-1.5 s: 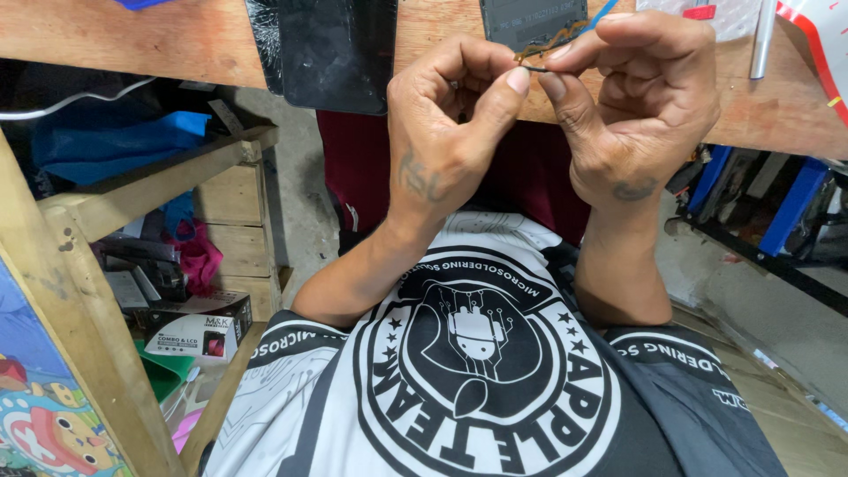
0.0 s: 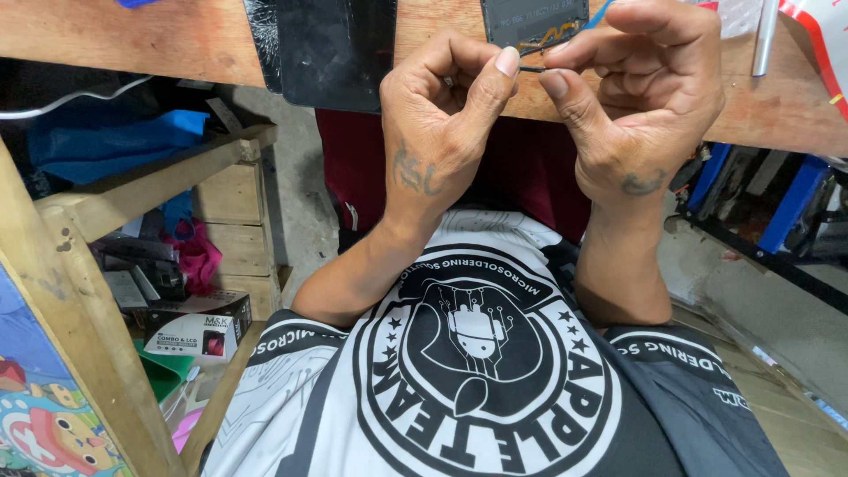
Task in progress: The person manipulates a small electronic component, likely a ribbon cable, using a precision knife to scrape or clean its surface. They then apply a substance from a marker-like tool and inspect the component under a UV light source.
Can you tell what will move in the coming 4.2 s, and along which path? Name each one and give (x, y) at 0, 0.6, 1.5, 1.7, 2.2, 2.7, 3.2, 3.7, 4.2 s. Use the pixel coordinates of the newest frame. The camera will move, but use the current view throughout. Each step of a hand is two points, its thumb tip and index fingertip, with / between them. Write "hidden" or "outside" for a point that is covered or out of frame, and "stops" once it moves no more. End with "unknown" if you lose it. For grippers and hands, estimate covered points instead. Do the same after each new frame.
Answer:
orange ribbon cable: (543, 38) (541, 33) (532, 16) (532, 13) (556, 19) (546, 1) outside outside outside
small thin black strip: (535, 69) (601, 39) (595, 65) stops
left hand: (511, 60)/(511, 83) (508, 55)/(510, 74) (500, 45)/(502, 53) (501, 42)/(504, 51) (522, 39)/(524, 44) (521, 29)/(522, 28) (518, 21)/(518, 20) (510, 19)/(510, 18) (513, 17)/(514, 12)
right hand: (544, 73)/(620, 29) (614, 57)/(688, 23) (636, 59)/(674, 34) (658, 40)/(690, 36) (544, 59)/(565, 45) (533, 37)/(550, 24) (536, 40)/(550, 23) (556, 31)/(575, 16) (543, 38)/(562, 23)

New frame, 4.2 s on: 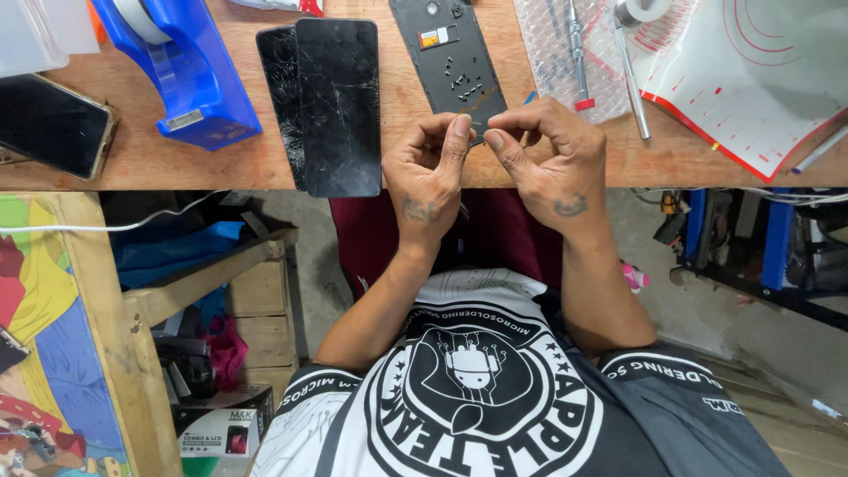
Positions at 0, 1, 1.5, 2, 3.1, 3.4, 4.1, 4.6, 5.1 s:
orange ribbon cable: (478, 106) (472, 97) (469, 96) (471, 113) (497, 138) (497, 128) (496, 132) (494, 130) (502, 130)
black marker-like tube: hidden hidden hidden (510, 35) (471, 112) (465, 102) stops
silver precision knife: (632, 80) hidden hidden hidden (639, 59) (622, 106) (675, 190) (636, 237) (646, 208)
left hand: (465, 123)/(466, 119) (463, 113)/(466, 114) (463, 115)/(467, 116) (457, 121)/(465, 115) (479, 147)/(484, 143) (472, 139)/(478, 136) stops

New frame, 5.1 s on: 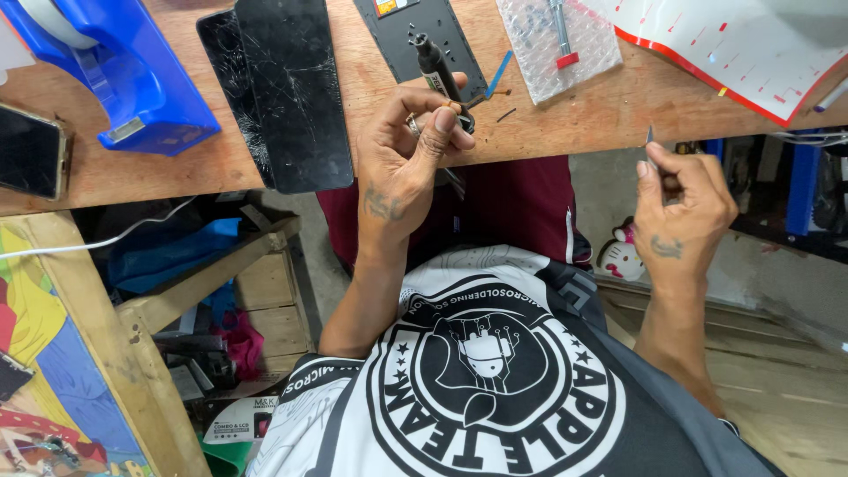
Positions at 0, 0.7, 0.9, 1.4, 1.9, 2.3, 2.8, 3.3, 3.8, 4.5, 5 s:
orange ribbon cable: (482, 97) (491, 93) (495, 94) (472, 96) (448, 70) (447, 62) (482, 98) (494, 97) (503, 97) (499, 94) (464, 105)
black marker-like tube: (440, 77) (451, 74) (451, 71) (433, 73) (401, 56) (398, 46) (435, 63) (449, 62) (457, 58) (453, 54) (438, 59)
silver precision knife: (652, 166) (582, 198) (534, 159) (549, 134) (510, 112) (472, 135) (472, 129) hidden hidden hidden hidden
left hand: (449, 114)/(453, 110) (462, 110)/(466, 105) (460, 109)/(464, 103) (443, 109)/(449, 105) (407, 103)/(419, 104) (404, 97)/(416, 95) (446, 120)/(449, 120) (460, 118)/(457, 116) (467, 115)/(465, 109) (463, 110)/(462, 107) (450, 113)/(450, 110)
right hand: (646, 170)/(652, 157) (597, 147)/(586, 152) (547, 107)/(535, 117) (581, 95)/(559, 88) (592, 118)/(580, 112) (489, 156)/(496, 134) (456, 153)/(457, 116) (464, 142)/(474, 107) (469, 136)/(480, 100) (466, 141)/(478, 107) (467, 149)/(473, 117)

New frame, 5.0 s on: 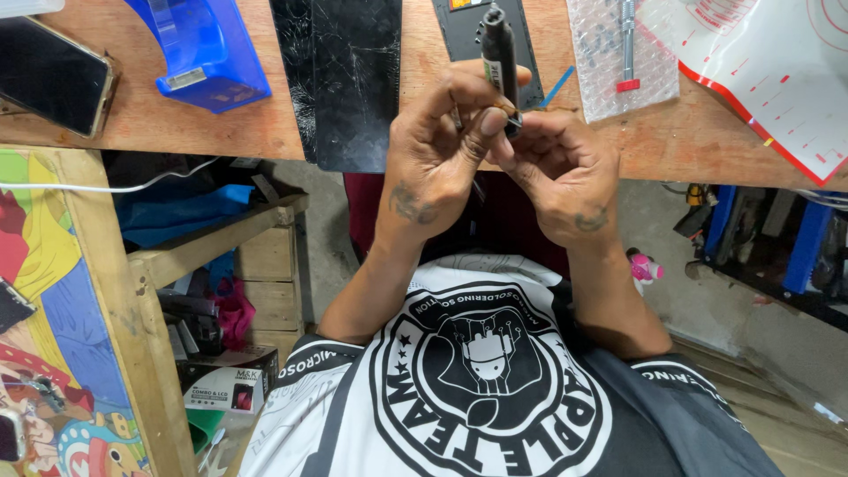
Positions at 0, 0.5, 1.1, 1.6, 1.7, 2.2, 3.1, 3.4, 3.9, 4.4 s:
orange ribbon cable: (517, 114) (480, 123) (491, 121) (500, 126) (500, 127) (501, 130) (498, 126) (502, 88) (497, 82) (496, 85)
black marker-like tube: (500, 64) (465, 71) (469, 87) (477, 93) (476, 93) (479, 97) (469, 89) (457, 84) stops
silver precision knife: hidden (660, 132) (627, 53) (601, 51) (600, 50) (602, 54) (608, 53) (637, 117) (603, 136) (589, 132)
left hand: (502, 120)/(501, 116) (470, 121)/(468, 120) (482, 123)/(487, 116) (490, 132)/(489, 128) (490, 133)/(488, 131) (492, 136)/(491, 135) (485, 128)/(487, 122) (479, 116)/(484, 119) stops
right hand: (504, 157)/(516, 127) (601, 159)/(605, 136) (602, 46)/(594, 38) (582, 50)/(563, 49) (581, 49)/(562, 48) (583, 55)/(562, 64) (616, 55)/(583, 70) (628, 121)/(608, 113) (565, 132)/(582, 113) (553, 131)/(578, 113)

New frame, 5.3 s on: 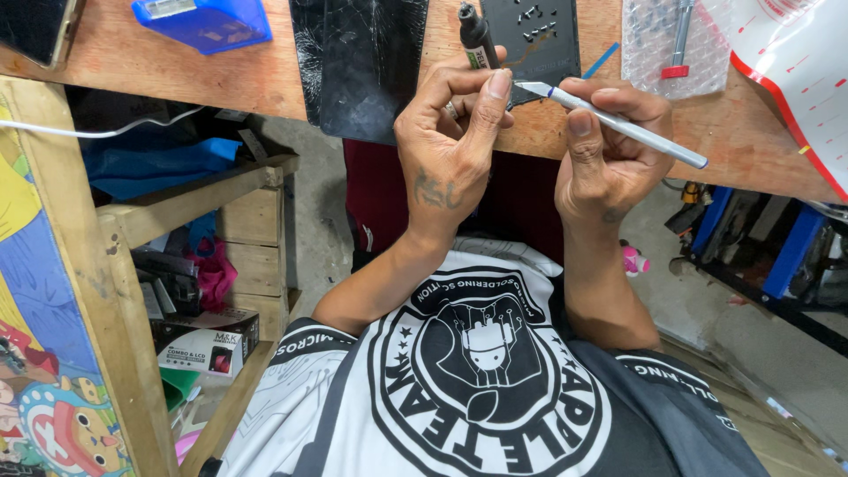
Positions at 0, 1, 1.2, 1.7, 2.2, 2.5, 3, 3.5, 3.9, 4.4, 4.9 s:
silver precision knife: (616, 122) (618, 123) (625, 122) (625, 114) (594, 106) (595, 109) (593, 106) (616, 148) (615, 141) stops
left hand: (504, 83)/(506, 83) (504, 86)/(506, 87) (504, 84)/(505, 85) (498, 85)/(505, 94) (502, 91)/(507, 94) (493, 90)/(504, 98) (504, 90)/(503, 90) (507, 86)/(507, 92) (509, 90)/(510, 98) stops
right hand: (578, 115)/(607, 98) (581, 113)/(612, 98) (591, 113)/(619, 96) (605, 116)/(619, 84) (530, 100)/(577, 72) (536, 97)/(581, 72) (538, 96)/(581, 71) (595, 155)/(604, 114) (592, 132)/(609, 117) stops

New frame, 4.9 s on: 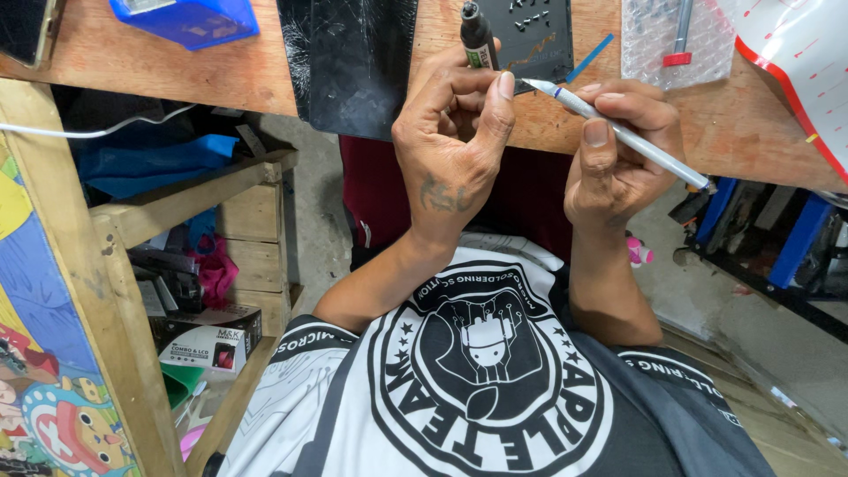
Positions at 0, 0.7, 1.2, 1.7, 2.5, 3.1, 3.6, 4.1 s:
orange ribbon cable: (530, 56) (530, 54) (529, 53) (538, 93) stops
black marker-like tube: (478, 44) (477, 43) (479, 44) (498, 62) stops
silver precision knife: (619, 131) (619, 129) (630, 127) (705, 58) (687, 45) stops
left hand: (506, 83)/(508, 91) (504, 82)/(508, 95) (507, 82)/(509, 88) (522, 99)/(512, 106) stops
right hand: (593, 122)/(609, 108) (594, 121)/(610, 107) (608, 126)/(623, 101) (681, 67)/(675, 33) (648, 52)/(640, 23) (649, 53)/(636, 23) (646, 56)/(633, 31) (651, 59)/(642, 31)

